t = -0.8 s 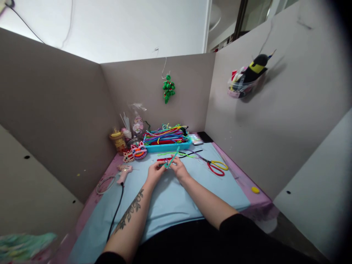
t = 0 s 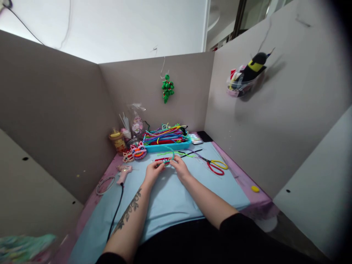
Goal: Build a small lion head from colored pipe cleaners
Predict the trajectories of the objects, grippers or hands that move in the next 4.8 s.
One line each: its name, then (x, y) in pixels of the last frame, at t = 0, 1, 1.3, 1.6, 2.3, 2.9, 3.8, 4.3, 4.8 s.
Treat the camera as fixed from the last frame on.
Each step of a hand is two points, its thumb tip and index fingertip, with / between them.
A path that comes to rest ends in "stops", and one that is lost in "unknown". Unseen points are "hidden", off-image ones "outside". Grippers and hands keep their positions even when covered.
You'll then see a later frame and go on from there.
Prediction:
left hand: (166, 165)/(165, 163) (163, 162)/(158, 160) (160, 161)/(157, 161) (162, 162)/(162, 161) (160, 162)/(162, 159) (162, 163)/(160, 157) (163, 165)/(159, 156) (161, 163)/(156, 155) (163, 165)/(160, 156)

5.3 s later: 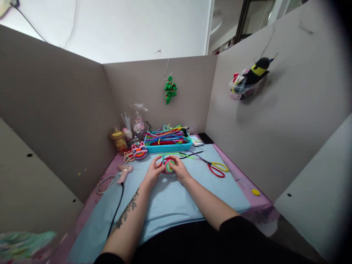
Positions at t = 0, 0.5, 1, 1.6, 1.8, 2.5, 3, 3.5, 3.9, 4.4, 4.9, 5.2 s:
left hand: (165, 166)/(162, 157) (162, 164)/(161, 156) (168, 169)/(167, 159) (167, 168)/(166, 158) (162, 163)/(158, 154) (162, 164)/(161, 161) stops
right hand: (169, 163)/(170, 157) (172, 165)/(169, 157) (168, 164)/(170, 162) (168, 164)/(171, 161) (171, 164)/(172, 161) (170, 164)/(170, 160) (172, 160)/(172, 159) (168, 166)/(168, 158) (169, 165)/(168, 161) (169, 163)/(171, 164) stops

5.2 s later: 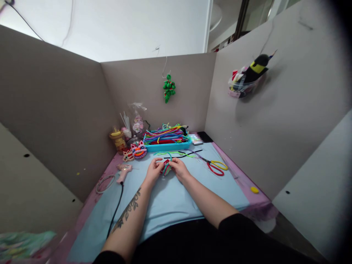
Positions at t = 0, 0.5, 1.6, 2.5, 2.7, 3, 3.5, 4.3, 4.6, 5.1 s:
multicolored pipe cleaner lion head: (166, 167) (166, 167) (168, 167) (166, 169) (167, 170) (167, 174) (166, 173) (165, 166) stops
right hand: (169, 163)/(171, 164) (168, 163)/(169, 163) (168, 164)/(168, 160) (165, 168)/(164, 165) (169, 161)/(166, 161) (171, 164)/(167, 159) (174, 161)/(170, 160) (176, 157)/(177, 157) stops

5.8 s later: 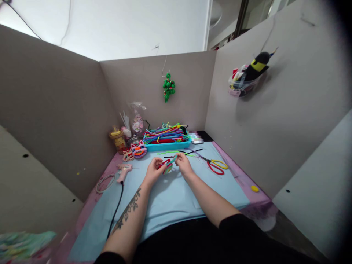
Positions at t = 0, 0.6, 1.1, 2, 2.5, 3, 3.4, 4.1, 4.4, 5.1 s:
right hand: (174, 158)/(175, 157) (177, 158)/(179, 157) (174, 159)/(177, 157) (175, 158)/(178, 157) (170, 161)/(173, 161) (171, 160)/(174, 159) (172, 162)/(171, 162) (172, 161)/(168, 160) stops

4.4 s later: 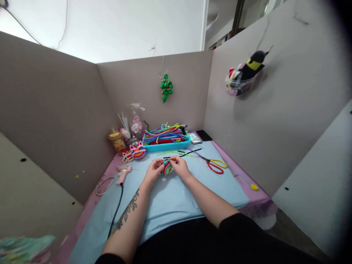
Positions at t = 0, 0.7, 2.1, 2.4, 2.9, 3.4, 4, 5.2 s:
multicolored pipe cleaner lion head: (167, 167) (163, 163) (168, 175) (168, 172) (162, 167) (162, 171) (161, 170) (165, 162)
left hand: (165, 166)/(164, 161) (164, 165)/(161, 161) (164, 166)/(164, 166) (163, 164)/(162, 165) (158, 161)/(156, 162) (159, 161)/(157, 163) (156, 159)/(155, 160) (163, 163)/(157, 156)
right hand: (170, 161)/(168, 160) (169, 161)/(167, 161) (166, 167)/(168, 170) (168, 165)/(169, 167) (167, 165)/(165, 165) (166, 173)/(166, 173) (165, 169)/(165, 169) (170, 158)/(171, 159)

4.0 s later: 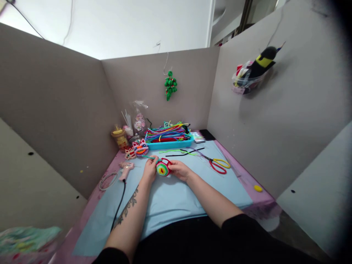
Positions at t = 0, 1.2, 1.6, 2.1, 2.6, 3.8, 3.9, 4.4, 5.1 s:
multicolored pipe cleaner lion head: (163, 168) (167, 160) (162, 160) (166, 164) (169, 166) (166, 164) (166, 164) (162, 159) (168, 160)
left hand: (159, 157)/(157, 158) (165, 161)/(159, 153) (166, 164)/(161, 153) (169, 169)/(167, 158) (171, 169)/(170, 158) (170, 168)/(170, 159) (170, 167)/(169, 158) (165, 160)/(162, 156) (166, 162)/(166, 162)
right hand: (168, 167)/(167, 167) (173, 156)/(173, 158) (168, 164)/(168, 163) (169, 165)/(169, 165) (167, 165)/(168, 167) (171, 162)/(170, 164) (173, 162)/(172, 163) (168, 162)/(168, 161) (169, 161)/(170, 162)

